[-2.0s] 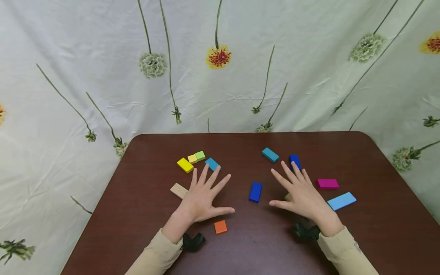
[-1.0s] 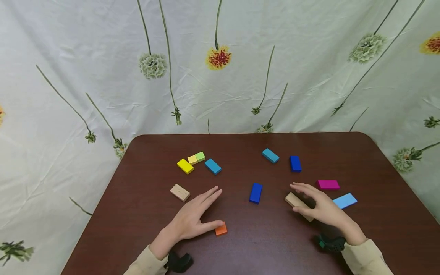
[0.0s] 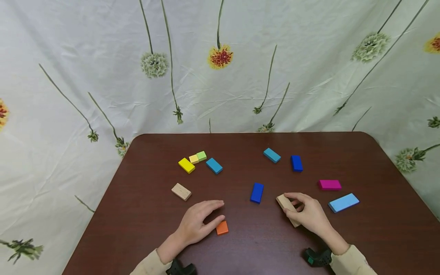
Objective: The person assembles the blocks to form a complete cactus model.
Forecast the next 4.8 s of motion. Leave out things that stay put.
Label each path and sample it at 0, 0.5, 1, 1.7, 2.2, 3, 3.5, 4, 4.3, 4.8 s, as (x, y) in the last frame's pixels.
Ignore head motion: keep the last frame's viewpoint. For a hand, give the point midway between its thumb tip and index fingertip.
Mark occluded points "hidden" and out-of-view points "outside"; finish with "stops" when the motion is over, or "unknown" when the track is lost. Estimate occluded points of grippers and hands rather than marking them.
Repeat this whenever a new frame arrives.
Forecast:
long natural wood block: (288, 210) (271, 218) (257, 222) (254, 219) (252, 220) (246, 222) stops
left hand: (215, 210) (226, 218) (238, 226) (244, 235) (242, 236) (236, 235) stops
right hand: (275, 201) (259, 209) (244, 211) (241, 209) (242, 211) (241, 223) (243, 219) (273, 203) (295, 195) (328, 194)

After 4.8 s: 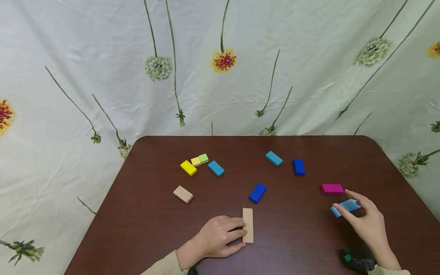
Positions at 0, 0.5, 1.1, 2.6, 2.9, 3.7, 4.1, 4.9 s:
long light blue block: (346, 207) (346, 206) (344, 206) (257, 188) (248, 187) (245, 185) (248, 187) (248, 191)
right hand: (331, 197) (339, 206) (333, 206) (248, 192) (239, 189) (235, 187) (237, 190) (239, 192)

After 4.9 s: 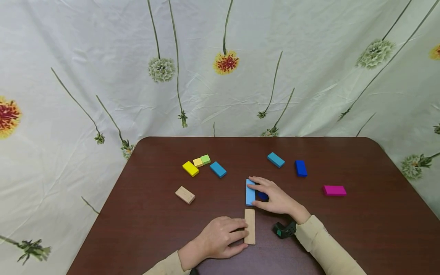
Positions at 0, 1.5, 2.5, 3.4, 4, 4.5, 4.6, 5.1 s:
left hand: (240, 239) (242, 236) (242, 235) (242, 234) (241, 224) (240, 218) (240, 218) (229, 213)

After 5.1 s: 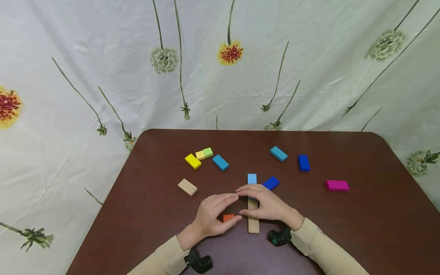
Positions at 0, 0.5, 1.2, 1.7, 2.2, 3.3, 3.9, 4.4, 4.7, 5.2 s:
small orange square block: (228, 219) (228, 219) (230, 221) (234, 213) (243, 195) (252, 168) stops
left hand: (231, 207) (227, 205) (225, 204) (224, 203) (227, 199) (246, 202) stops
right hand: (229, 203) (223, 220) (223, 221) (226, 212) (236, 195) (246, 168) stops

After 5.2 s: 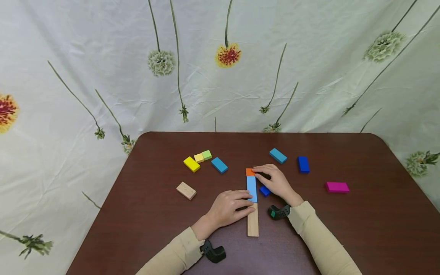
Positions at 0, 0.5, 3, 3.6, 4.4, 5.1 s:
right hand: (245, 172) (250, 171) (259, 188) (278, 166) (291, 161) (290, 162)

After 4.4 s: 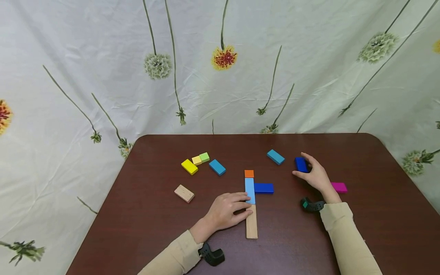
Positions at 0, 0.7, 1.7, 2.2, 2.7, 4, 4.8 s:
dark blue rectangular block: (301, 165) (301, 165) (276, 172) (272, 173) (271, 174) stops
right hand: (289, 162) (288, 163) (262, 171) (260, 171) (260, 172) (268, 163) (289, 162)

